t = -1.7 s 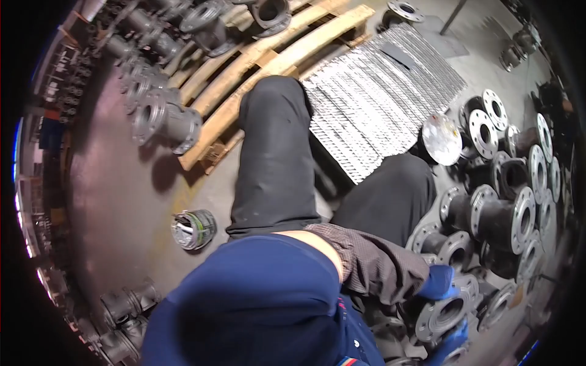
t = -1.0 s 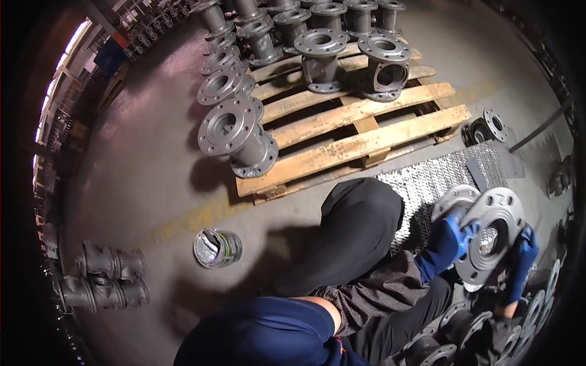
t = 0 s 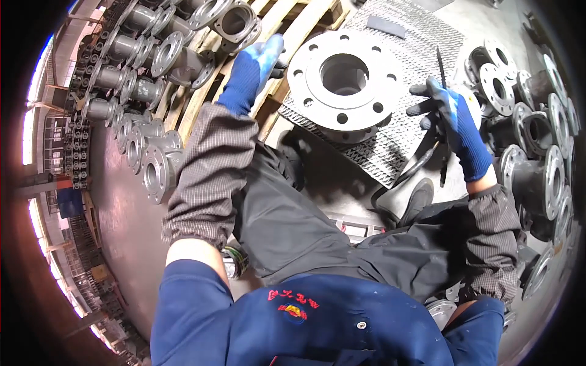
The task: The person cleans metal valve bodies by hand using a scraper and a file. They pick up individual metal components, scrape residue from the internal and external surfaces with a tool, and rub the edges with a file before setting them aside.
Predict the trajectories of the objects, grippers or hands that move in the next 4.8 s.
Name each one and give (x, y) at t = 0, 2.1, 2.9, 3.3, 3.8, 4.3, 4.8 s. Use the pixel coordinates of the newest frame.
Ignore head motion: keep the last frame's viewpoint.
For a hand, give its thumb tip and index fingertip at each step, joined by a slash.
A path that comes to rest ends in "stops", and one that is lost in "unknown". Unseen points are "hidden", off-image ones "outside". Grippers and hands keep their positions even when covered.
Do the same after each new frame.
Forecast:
grey flanged valve body: (344, 87) (332, 102) (338, 99) (329, 108) (343, 136) (333, 118) (310, 122)
thin dark metal file: (443, 114) (369, 71) (409, 139) (399, 144) (403, 181) (399, 144) (383, 137)
left hand: (280, 39)/(283, 50) (343, 124)/(303, 61) (310, 98)/(287, 58) (290, 119)/(272, 83) (318, 144)/(307, 78) (296, 129)/(271, 87) (260, 114)/(266, 101)
right hand: (433, 78)/(417, 93) (351, 79)/(345, 76) (399, 120)/(392, 119) (393, 126)/(382, 123) (400, 159)/(388, 160) (388, 140)/(383, 131) (370, 115)/(360, 114)

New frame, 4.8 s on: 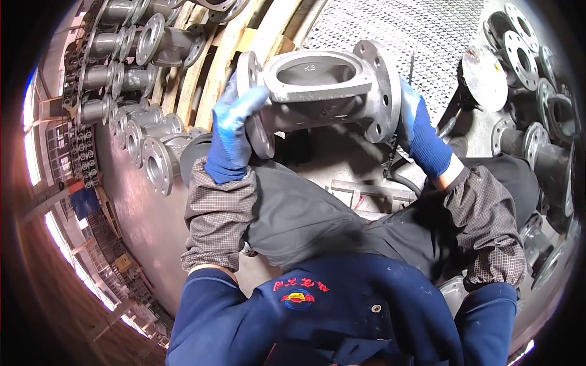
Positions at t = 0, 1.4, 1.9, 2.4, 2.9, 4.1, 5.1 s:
grey flanged valve body: (319, 93) (346, 62) (353, 51) (362, 61) (353, 79) (352, 56) (351, 67)
thin dark metal file: (405, 110) (413, 53) (429, 115) (430, 139) (441, 129) (438, 109) (444, 99)
left hand: (255, 95)/(262, 76) (322, 52)/(285, 21) (325, 37)/outside (358, 69)/(325, 15) (286, 46)/(296, 14) (332, 93)/(301, 20) (292, 38)/(306, 7)
right hand: (389, 83)/(376, 81) (398, 58)/(418, 47) (418, 92)/(408, 97) (420, 116)/(413, 116) (431, 103)/(420, 108) (428, 84)/(418, 83) (437, 73)/(426, 60)

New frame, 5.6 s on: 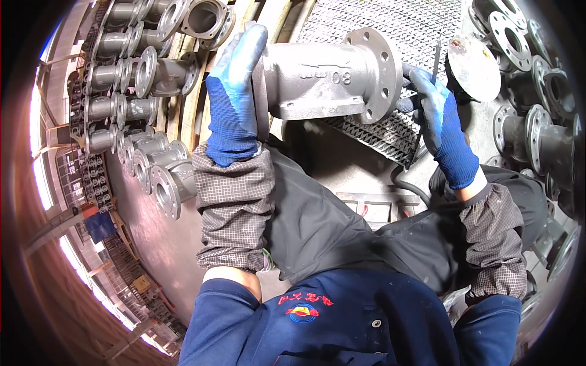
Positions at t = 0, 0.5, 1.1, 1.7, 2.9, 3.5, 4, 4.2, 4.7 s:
grey flanged valve body: (324, 79) (323, 81) (312, 84) (321, 80) (331, 83) (347, 111) (325, 140) (324, 130) (329, 110)
thin dark metal file: (427, 102) (444, 91) (352, 84) (359, 78) (470, 73) (426, 100) (398, 103) (407, 90) (407, 88)
left hand: (260, 55)/(262, 31) (268, 58)/(271, 28) (267, 50)/(272, 23) (271, 54)/(278, 27) (292, 55)/(270, 20) (389, 178)/(411, 128) (267, 112)/(276, 91) (280, 116)/(273, 96) (330, 77)/(330, 42)
right hand: (416, 81)/(403, 67) (428, 70)/(408, 52) (328, 68)/(352, 37) (340, 64)/(358, 44) (458, 34)/(438, 29) (415, 75)/(406, 52) (373, 76)/(364, 85) (389, 70)/(379, 68) (407, 78)/(388, 38)

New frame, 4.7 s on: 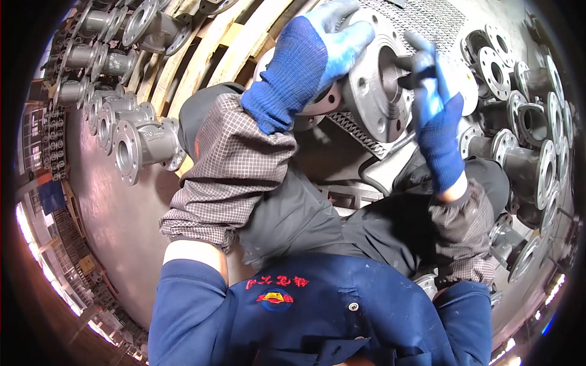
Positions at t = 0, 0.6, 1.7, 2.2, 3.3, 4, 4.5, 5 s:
grey flanged valve body: (348, 81) (377, 76) (343, 102) (352, 101) (345, 69) (342, 78) (348, 68) (343, 77)
thin dark metal file: (417, 82) (441, 105) (404, 139) (404, 152) (392, 134) (396, 138) (401, 128) (421, 107)
left hand: (366, 50)/(374, 25) (332, 31)/(335, 23) (293, 87)/(305, 58) (319, 70)/(297, 38) (309, 27)/(305, 10) (298, 41)/(303, 16) (328, 48)/(303, 7) (278, 34)/(294, 5)
right hand: (419, 74)/(412, 40) (441, 89)/(433, 82) (404, 124)/(391, 116) (410, 131)/(397, 123) (385, 115)/(384, 114) (393, 112)/(389, 108) (400, 100)/(398, 99) (431, 74)/(410, 74)

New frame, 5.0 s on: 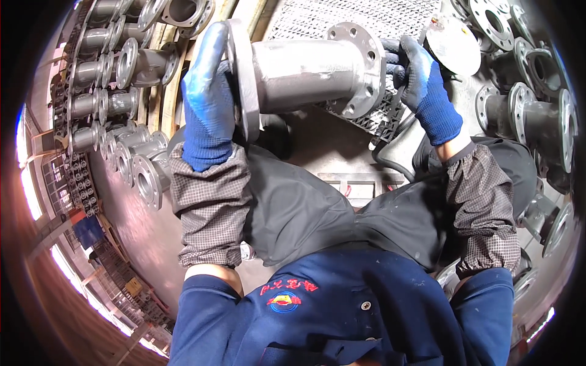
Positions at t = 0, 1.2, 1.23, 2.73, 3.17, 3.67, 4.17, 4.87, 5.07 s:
grey flanged valve body: (307, 73) (313, 63) (315, 61) (326, 66) (355, 48) (321, 32) (296, 54) (291, 63) (277, 55)
thin dark metal file: (407, 78) (413, 76) (415, 76) (420, 72) (434, 83) (405, 38) (378, 30) (319, 8) (302, 4)
left hand: (224, 57)/(226, 24) (259, 41)/(261, 5) (261, 42)/(261, 6) (264, 39)/(271, 32) (313, 78)/(315, 56) (316, 90)/(332, 51) (322, 105)/(353, 135) (302, 12)/(292, 19) (296, 3)/(301, 22)
right hand: (407, 38)/(386, 45) (408, 39)/(388, 45) (410, 37)/(389, 42) (393, 46)/(389, 21) (421, 67)/(415, 53) (386, 14)/(380, 6) (347, 0)/outside (402, 34)/(390, 20) (392, 26)/(380, 8)

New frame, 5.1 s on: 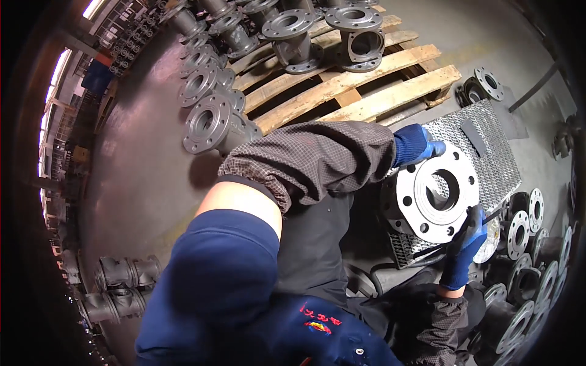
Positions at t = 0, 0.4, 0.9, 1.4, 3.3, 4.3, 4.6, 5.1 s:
grey flanged valve body: (432, 192) (357, 114) (261, 81) (257, 81) stops
thin dark metal file: (447, 158) (438, 135) (309, 79) (399, 154) outside (451, 365) (502, 323) (486, 177)
grey flanged valve body: hidden hidden hidden hidden outside (425, 356) (492, 276) (434, 169)
left hand: (440, 147)/(426, 155) (355, 75)/(355, 86) (267, 68)/(253, 62) (287, 84)/(274, 56) outside (454, 347)/(449, 335) (499, 246)/(492, 246) (418, 144)/(422, 145)
right hand: (469, 212)/(472, 195) (426, 121)/(414, 121) (295, 60)/(294, 59) (388, 128)/(382, 126) outside outside/(444, 365) (504, 309)/(518, 297) (482, 163)/(477, 159)

